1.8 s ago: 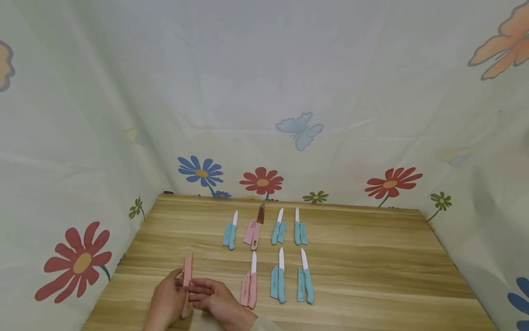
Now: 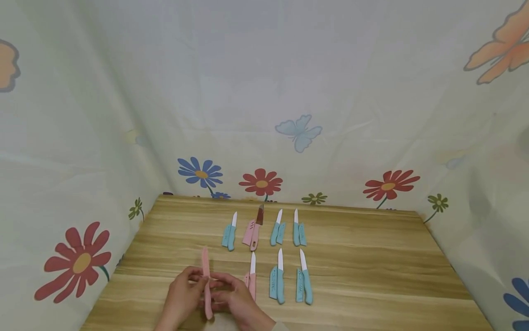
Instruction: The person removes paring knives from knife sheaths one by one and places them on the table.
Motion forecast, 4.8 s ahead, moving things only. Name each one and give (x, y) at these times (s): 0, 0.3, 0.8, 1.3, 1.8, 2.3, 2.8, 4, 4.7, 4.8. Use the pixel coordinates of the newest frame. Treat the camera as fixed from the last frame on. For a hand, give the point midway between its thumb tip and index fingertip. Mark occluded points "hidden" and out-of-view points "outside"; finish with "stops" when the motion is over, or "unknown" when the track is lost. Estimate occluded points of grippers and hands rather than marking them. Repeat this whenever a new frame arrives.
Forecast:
pink paring knife with white blade: (207, 291) (215, 291) (226, 290) (238, 290) (248, 290) (259, 291) (267, 290) (273, 289) stops
pink knife sheath: (205, 262) (214, 262) (226, 260) (237, 259) (248, 259) (260, 259) (268, 259) (273, 259) stops
left hand: (213, 271) (221, 271) (233, 269) (243, 271) (254, 271) (264, 271) (272, 271) (278, 270) (275, 256) (275, 255)
right hand: (217, 281) (222, 279) (231, 277) (242, 275) (253, 276) (264, 277) (272, 277) (277, 276) stops

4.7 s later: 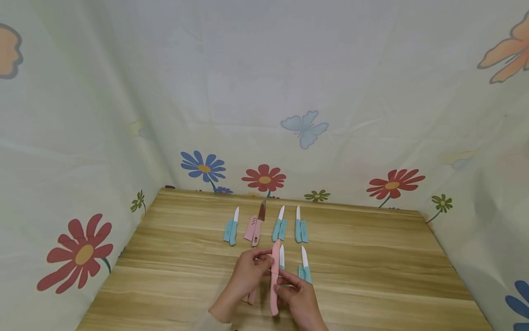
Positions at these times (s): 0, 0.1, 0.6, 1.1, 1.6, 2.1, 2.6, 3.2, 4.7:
pink paring knife with white blade: (274, 286) (274, 286) (274, 286) (274, 286) (273, 286) (273, 287) (272, 289) (271, 292) (267, 301)
right hand: (280, 275) (280, 275) (279, 278) (278, 279) (278, 280) (278, 281) (276, 283) (274, 287) (270, 301)

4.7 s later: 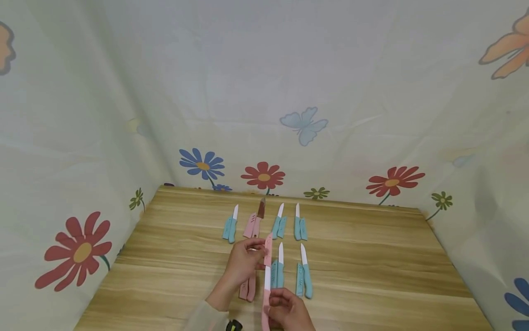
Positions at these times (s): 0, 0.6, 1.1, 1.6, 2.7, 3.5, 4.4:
pink paring knife with white blade: (266, 298) (264, 300) (265, 300) (265, 300) (256, 280) (235, 275) (226, 275)
pink knife sheath: (268, 250) (264, 248) (264, 249) (264, 249) (234, 265) (219, 277) (216, 284)
left hand: (271, 243) (267, 240) (267, 242) (267, 243) (239, 258) (222, 270) (222, 275)
right hand: (269, 298) (268, 303) (268, 304) (268, 303) (261, 282) (235, 286) (226, 285)

